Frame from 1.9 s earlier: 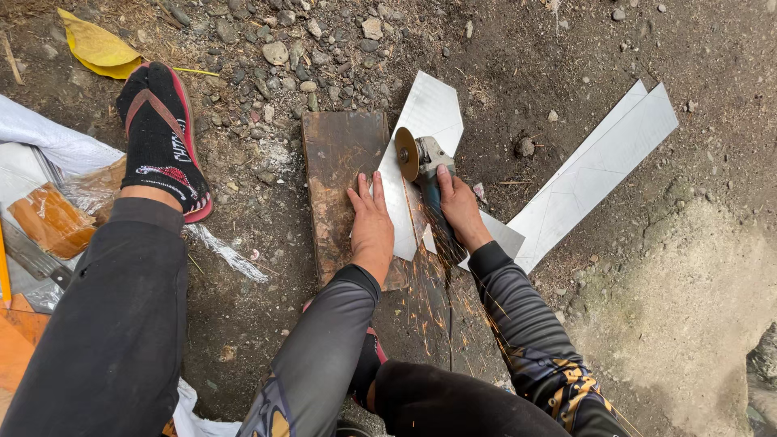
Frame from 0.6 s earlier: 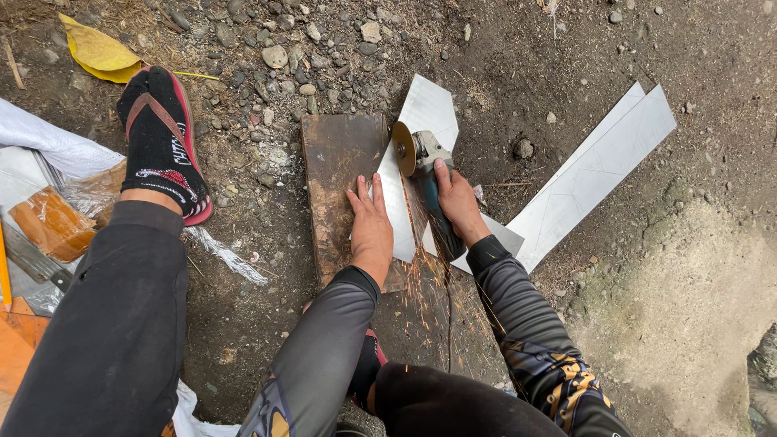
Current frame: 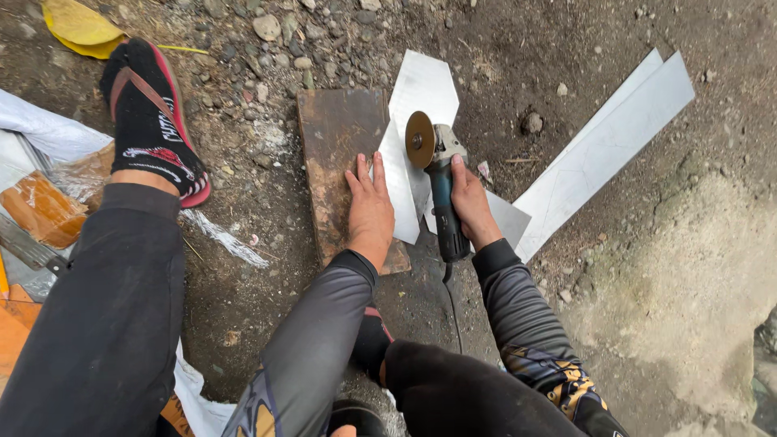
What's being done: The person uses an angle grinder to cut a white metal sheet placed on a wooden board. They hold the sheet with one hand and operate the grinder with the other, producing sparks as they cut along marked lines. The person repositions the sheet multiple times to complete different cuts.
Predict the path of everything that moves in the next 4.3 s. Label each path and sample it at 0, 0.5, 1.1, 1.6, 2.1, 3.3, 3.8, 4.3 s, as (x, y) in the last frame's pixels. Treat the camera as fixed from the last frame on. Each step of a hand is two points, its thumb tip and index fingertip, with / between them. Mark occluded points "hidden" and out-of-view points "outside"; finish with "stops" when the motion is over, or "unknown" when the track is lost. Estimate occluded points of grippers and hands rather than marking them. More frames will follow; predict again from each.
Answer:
angle grinder: (441, 180) (476, 277) (458, 268) (450, 263) (444, 260) stops
pointed white metal sheet piece: (398, 185) (369, 198) (365, 233) (350, 238) stops
left hand: (380, 201)/(373, 172) (344, 195)/(377, 177) (348, 236)/(353, 195) (332, 229)/(301, 216) stops
right hand: (459, 157)/(439, 175) (499, 260)/(475, 271) (476, 255)/(458, 264) (467, 250)/(457, 261) (459, 246)/(453, 250) (458, 246)/(452, 250) (458, 247)/(453, 252) (453, 248)/(452, 260)

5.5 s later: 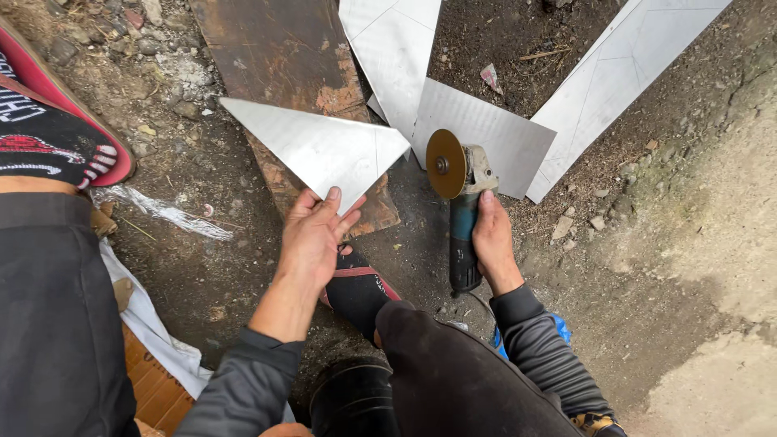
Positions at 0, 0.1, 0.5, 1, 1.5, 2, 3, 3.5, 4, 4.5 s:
angle grinder: (461, 204) (459, 205) (455, 213) (451, 215) (451, 210) (452, 208) (448, 198) (446, 195) (444, 190) (445, 186)
left hand: (335, 192)/(339, 189) (341, 186)/(349, 183) (352, 199)/(342, 200) (348, 193)/(352, 159) (343, 195)/(352, 159) (342, 203)/(350, 159) (350, 199)/(343, 177) (351, 199)/(346, 181) stops
right hand: (489, 192)/(466, 202) (485, 194)/(464, 205) (478, 205)/(465, 210) (467, 204)/(460, 195) (465, 195)/(465, 195) (468, 194)/(462, 191) (464, 187)/(464, 192) (461, 181)/(465, 196) (459, 179)/(460, 190) (458, 172)/(460, 184)

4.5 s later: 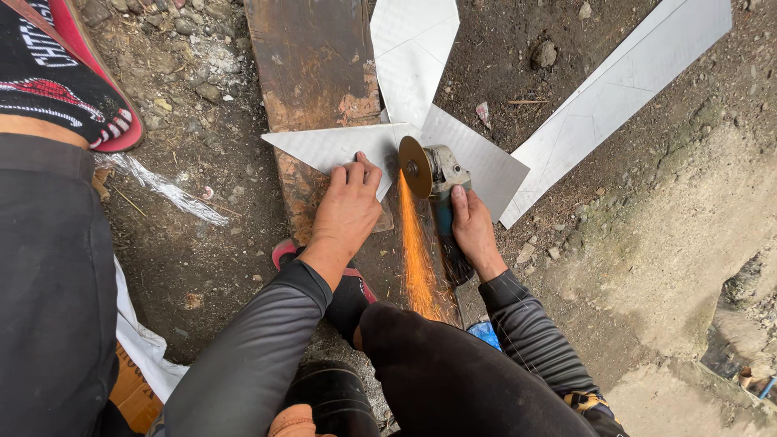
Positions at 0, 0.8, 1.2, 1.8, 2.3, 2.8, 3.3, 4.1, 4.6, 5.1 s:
angle grinder: (442, 200) (443, 196) (443, 193) (445, 190) (445, 190) (444, 193) (444, 185) (445, 183) stops
right hand: (458, 188)/(454, 201) (461, 184)/(457, 193) (462, 183)/(457, 193) (462, 179)/(461, 197) (462, 180)/(461, 200) (461, 180)/(462, 202) (462, 174)/(463, 198) (462, 171)/(462, 195) (462, 171)/(458, 191) (461, 166)/(457, 183)

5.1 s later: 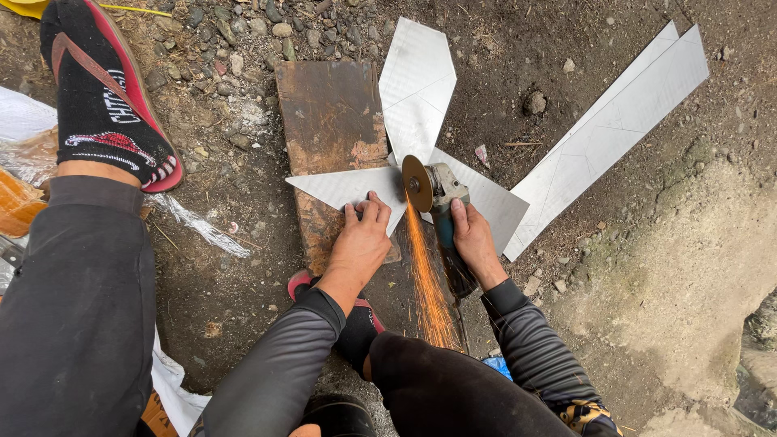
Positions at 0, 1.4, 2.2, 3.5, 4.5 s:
left hand: (375, 236)/(371, 210) (372, 235)/(368, 210) (370, 239)/(368, 215) (372, 236)/(369, 215) (368, 204)/(372, 178)
right hand: (457, 202)/(455, 218) (454, 206)/(456, 225) (453, 204)/(454, 222) (453, 194)/(456, 213) (476, 205)/(464, 216)

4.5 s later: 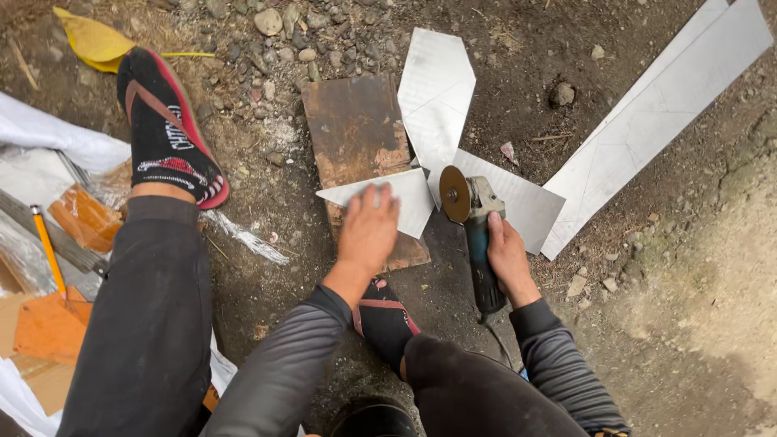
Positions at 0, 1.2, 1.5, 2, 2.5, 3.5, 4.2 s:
angle grinder: (476, 233) (484, 279) (485, 278) (474, 271) (476, 269) (479, 268) (471, 268)
pointed white metal sheet piece: (388, 200) (391, 223) (386, 205) (395, 204) (395, 201) (387, 209) (382, 206)
left hand: (389, 217)/(392, 193) (418, 247)/(430, 192) (413, 222)/(394, 172) (376, 250)/(357, 216) (421, 223)/(408, 168) (425, 218)/(414, 172) (387, 239)/(376, 202)
right hand: (494, 214)/(487, 227) (507, 269)/(489, 279) (511, 267)/(489, 277) (497, 265)/(480, 277) (500, 262)/(481, 271) (506, 261)/(483, 267) (491, 260)/(481, 275)

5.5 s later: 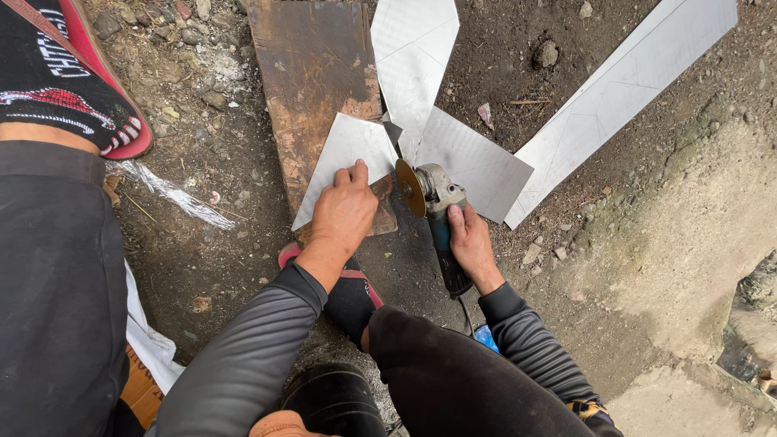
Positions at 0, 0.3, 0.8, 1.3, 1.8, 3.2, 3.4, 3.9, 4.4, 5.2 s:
angle grinder: (438, 218) (438, 217) (439, 216) (440, 209) (441, 207) (444, 208) (443, 209) (444, 206) (443, 201) (442, 198)
right hand: (453, 207)/(453, 214) (453, 205)/(452, 207) (454, 203)/(453, 208) (456, 199)/(452, 212) (456, 194)/(455, 204) (459, 197)/(459, 214) (458, 197)/(461, 213) (458, 193)/(460, 210) (458, 188)/(459, 204) (457, 186)/(458, 206)

